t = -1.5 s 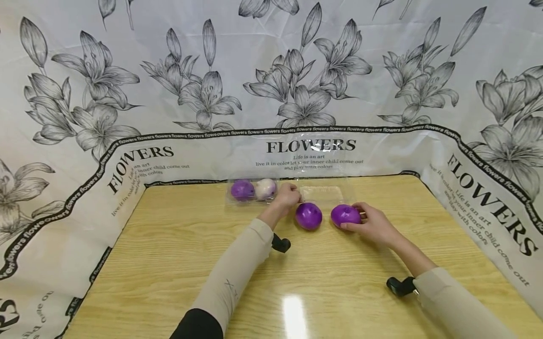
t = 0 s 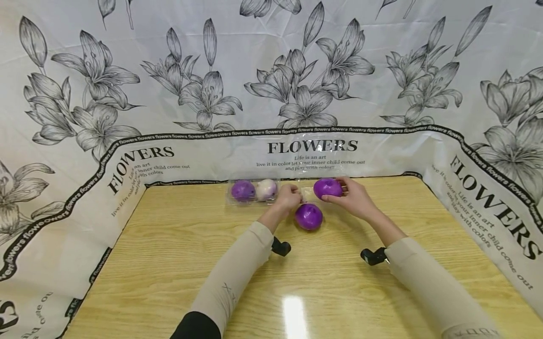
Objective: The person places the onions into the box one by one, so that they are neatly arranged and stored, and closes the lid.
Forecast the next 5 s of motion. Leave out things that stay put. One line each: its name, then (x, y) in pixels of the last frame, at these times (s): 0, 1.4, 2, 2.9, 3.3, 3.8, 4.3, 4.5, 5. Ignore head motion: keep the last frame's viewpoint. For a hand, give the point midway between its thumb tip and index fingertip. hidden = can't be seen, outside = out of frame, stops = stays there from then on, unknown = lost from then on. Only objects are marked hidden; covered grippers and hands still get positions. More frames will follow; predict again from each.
purple onion: (327, 189) (315, 187) (314, 190) stops
right hand: (336, 188) (323, 187) (321, 191) (331, 188) (330, 201) (328, 215) (319, 215) stops

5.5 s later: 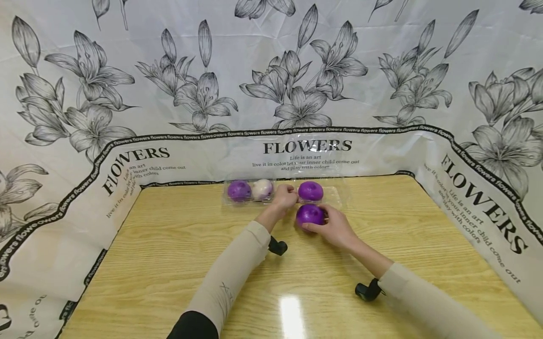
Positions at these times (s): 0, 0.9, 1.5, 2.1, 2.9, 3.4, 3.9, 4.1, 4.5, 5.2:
purple onion: (311, 217) (327, 208) (335, 194) (335, 186) stops
right hand: (318, 215) (336, 206) (342, 194) (342, 186) (341, 186) (339, 189) (346, 163) (348, 153) (350, 148) (357, 153)

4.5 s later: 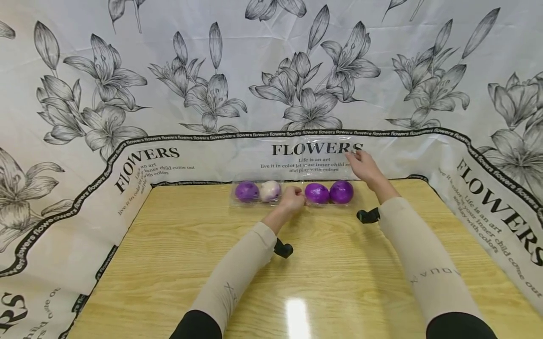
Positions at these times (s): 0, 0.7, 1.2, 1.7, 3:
clear plastic box with hinged lid: (329, 182) (330, 183) (330, 187) (330, 191) (330, 193)
right hand: (360, 150) (367, 156) (366, 167) (365, 176) (367, 192)

